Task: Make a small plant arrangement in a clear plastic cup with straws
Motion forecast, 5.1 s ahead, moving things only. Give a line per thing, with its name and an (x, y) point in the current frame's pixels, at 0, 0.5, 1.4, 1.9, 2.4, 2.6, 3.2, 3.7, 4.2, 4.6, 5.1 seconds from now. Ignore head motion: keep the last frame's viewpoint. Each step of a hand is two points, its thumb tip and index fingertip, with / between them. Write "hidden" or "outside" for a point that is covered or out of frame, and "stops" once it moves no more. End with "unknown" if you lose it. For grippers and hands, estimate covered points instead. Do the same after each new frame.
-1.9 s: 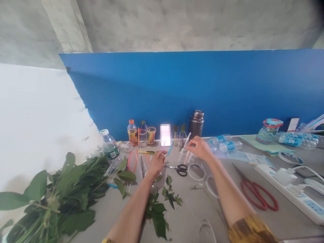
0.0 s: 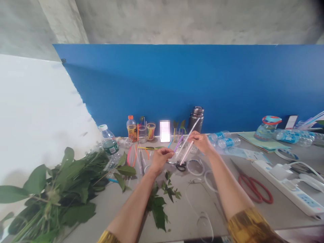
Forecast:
left hand: (174, 153)/(173, 154) (169, 147)/(167, 150) (170, 148)/(168, 151) (170, 150)/(168, 151) (170, 150)/(169, 152) (171, 150)/(170, 152) (170, 148)/(168, 150) (173, 151)/(167, 148) (173, 151)/(167, 148) (169, 148)/(169, 150) (171, 150)/(166, 149)
right hand: (187, 139)/(187, 141) (188, 138)/(188, 140) (190, 136)/(189, 138) (189, 136)/(189, 139) (189, 138)/(190, 142) (188, 140)/(189, 143) (187, 141)/(188, 143) (183, 143)/(185, 145) (183, 145)/(184, 146) (187, 141)/(188, 142) (188, 141)/(188, 143)

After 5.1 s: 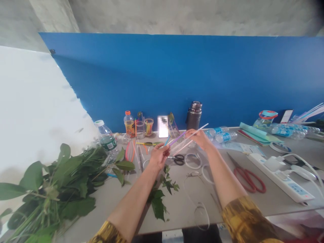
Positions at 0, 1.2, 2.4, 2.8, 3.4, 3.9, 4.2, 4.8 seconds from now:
red plastic straw: (127, 151) (127, 151) hidden hidden hidden hidden (126, 146) (160, 143)

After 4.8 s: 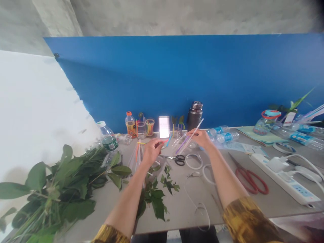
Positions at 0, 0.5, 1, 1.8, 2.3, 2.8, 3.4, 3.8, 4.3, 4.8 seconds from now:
red plastic straw: (160, 144) (163, 146) (167, 147) (169, 141) (169, 140) (176, 136) stops
left hand: (164, 143)/(164, 143) (166, 142)/(163, 142) (169, 151)/(170, 147) (170, 150)/(170, 144) (170, 146)/(169, 143) (169, 148)/(170, 147) (171, 148)/(171, 147) (172, 149)/(170, 147) (173, 150)/(170, 149) (172, 148)/(169, 149)

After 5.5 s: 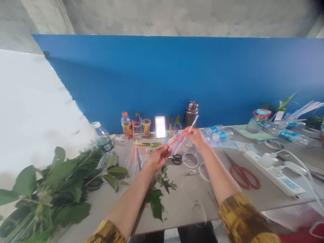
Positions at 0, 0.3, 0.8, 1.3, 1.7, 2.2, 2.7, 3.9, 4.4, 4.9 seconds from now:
clear plastic cup with white and purple straws attached: (177, 142) (176, 142) (175, 142) (175, 141) (174, 142) (174, 141) (175, 140) (168, 135) (175, 137) (180, 136)
red plastic straw: (176, 138) (175, 136) (174, 136) (174, 136) (171, 135) (171, 134) (174, 134) (165, 129) (173, 132) (177, 132)
left hand: (169, 146)/(166, 147) (167, 146)/(165, 146) (166, 147)/(164, 146) (169, 145)/(164, 145) (167, 145)/(163, 146) (168, 145)/(163, 146) (166, 144)/(163, 144) (161, 139)/(158, 140) (168, 143)/(166, 143) (167, 142)/(167, 144)
right hand: (183, 133)/(182, 134) (181, 133)/(180, 133) (181, 133)/(180, 133) (179, 135)/(178, 135) (178, 135)/(177, 135) (179, 135)/(178, 135) (179, 133)/(178, 133) (163, 144)/(165, 136) (166, 140)/(171, 137) (172, 137)/(177, 137)

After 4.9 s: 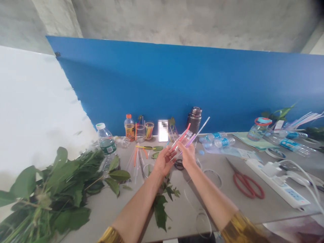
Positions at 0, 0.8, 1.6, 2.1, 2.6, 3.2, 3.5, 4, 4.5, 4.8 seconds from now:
clear plastic cup with white and purple straws attached: (184, 141) (184, 141) (183, 141) (183, 141) (181, 140) (180, 140) stops
red plastic straw: (181, 137) (180, 137) (179, 137) (179, 135) (175, 134) stops

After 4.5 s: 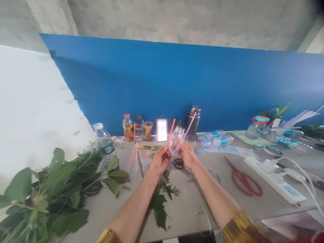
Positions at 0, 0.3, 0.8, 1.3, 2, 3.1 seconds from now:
right hand: (178, 142)/(174, 138) (177, 143)/(174, 138) (177, 143)/(174, 139) (171, 147)/(176, 136) (172, 147)/(184, 133) (171, 146)/(177, 134)

